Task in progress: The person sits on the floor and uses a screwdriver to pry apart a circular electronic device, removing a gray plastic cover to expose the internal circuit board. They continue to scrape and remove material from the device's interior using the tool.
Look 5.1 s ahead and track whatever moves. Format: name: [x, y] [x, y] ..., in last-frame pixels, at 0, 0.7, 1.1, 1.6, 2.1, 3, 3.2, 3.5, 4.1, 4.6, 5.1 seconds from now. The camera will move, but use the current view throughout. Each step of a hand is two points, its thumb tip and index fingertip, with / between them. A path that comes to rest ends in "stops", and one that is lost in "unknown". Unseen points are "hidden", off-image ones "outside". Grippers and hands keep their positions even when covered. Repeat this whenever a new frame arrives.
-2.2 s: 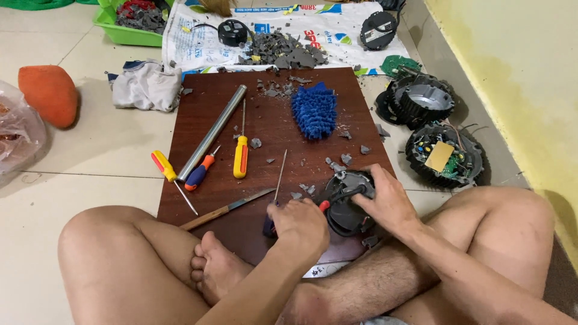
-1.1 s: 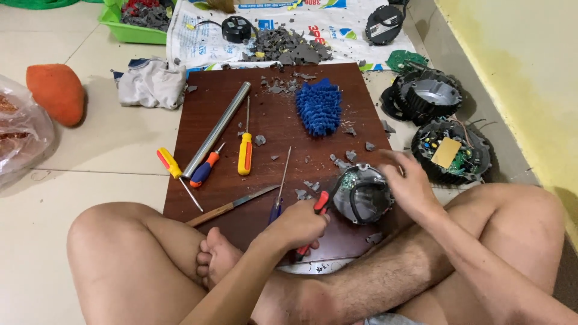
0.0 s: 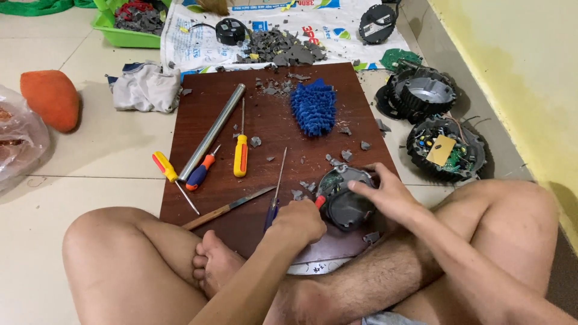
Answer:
round gray electronic housing with black cable: [348, 198] [349, 199] [352, 199] [351, 200] [354, 196] [365, 192] [365, 192] [362, 190] [362, 191] [357, 197] [335, 180]
red and black pliers: [320, 202] [320, 223] [336, 228] [358, 228] [358, 221] [300, 206] [264, 190] [249, 186] [244, 195] stops
long blue-handled screwdriver: [276, 194] [276, 194] [276, 194] [276, 194] [276, 194] [276, 194] [276, 194] [276, 194] [278, 191] [306, 222] [295, 212]
left hand: [313, 222]/[303, 215] [325, 220]/[322, 227] [340, 225]/[350, 231] [356, 223]/[375, 227] [354, 212]/[374, 218] [304, 219]/[307, 224] [271, 204]/[259, 202] [256, 200]/[236, 195] [277, 221]/[270, 206] [301, 227]/[307, 230] [295, 222]/[294, 221]
right hand: [346, 184]/[363, 172] [355, 181]/[364, 169] [363, 177]/[367, 179] [362, 181]/[369, 179] [374, 181]/[385, 179] [377, 157]/[377, 154] [439, 144]/[451, 141] [344, 182]/[374, 173] [358, 199]/[376, 165] [362, 208]/[368, 174] [371, 165]/[379, 176]

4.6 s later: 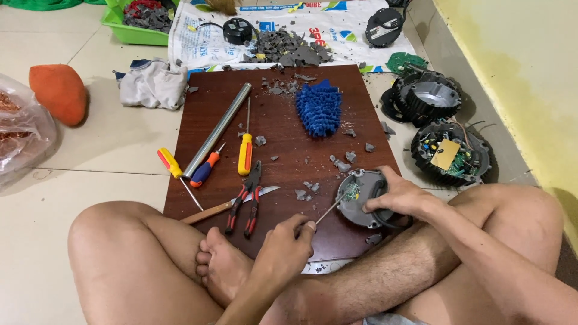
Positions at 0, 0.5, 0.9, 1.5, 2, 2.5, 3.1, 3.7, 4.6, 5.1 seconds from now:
round gray electronic housing with black cable: [365, 199] [343, 181] [341, 183] [365, 178] [368, 187] [364, 187] [362, 188] [364, 186] [368, 184] [376, 174]
long blue-handled screwdriver: [318, 220] [307, 210] [308, 213] [317, 219] [328, 231] [349, 228] [354, 228] [360, 228] [371, 222] [347, 218]
left hand: [308, 226]/[315, 230] [302, 221]/[302, 220] [305, 224]/[304, 220] [310, 235]/[311, 224] [317, 242]/[318, 235] [320, 247]/[326, 235] [349, 241]/[346, 240] [333, 242]/[334, 239] [361, 252]/[356, 253] [328, 231]/[336, 219]
right hand: [369, 210]/[375, 176] [380, 166]/[387, 178] [353, 182]/[349, 185] [379, 179]/[396, 166] [370, 178]/[393, 167] [363, 176]/[370, 166] [362, 178]/[368, 168] [362, 176]/[372, 166] [368, 171]/[373, 162] [377, 163]/[385, 152]

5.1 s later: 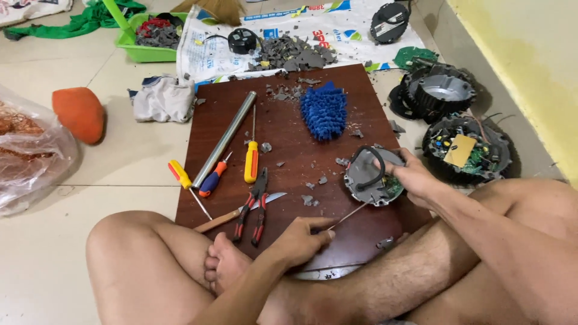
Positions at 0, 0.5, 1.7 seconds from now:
long blue-handled screwdriver: [338, 224] [342, 216] [320, 223]
left hand: [328, 236]/[337, 224] [325, 235]/[334, 221] [309, 231]/[303, 242]
right hand: [376, 165]/[386, 153] [381, 162]/[393, 153] [388, 197]/[396, 202]

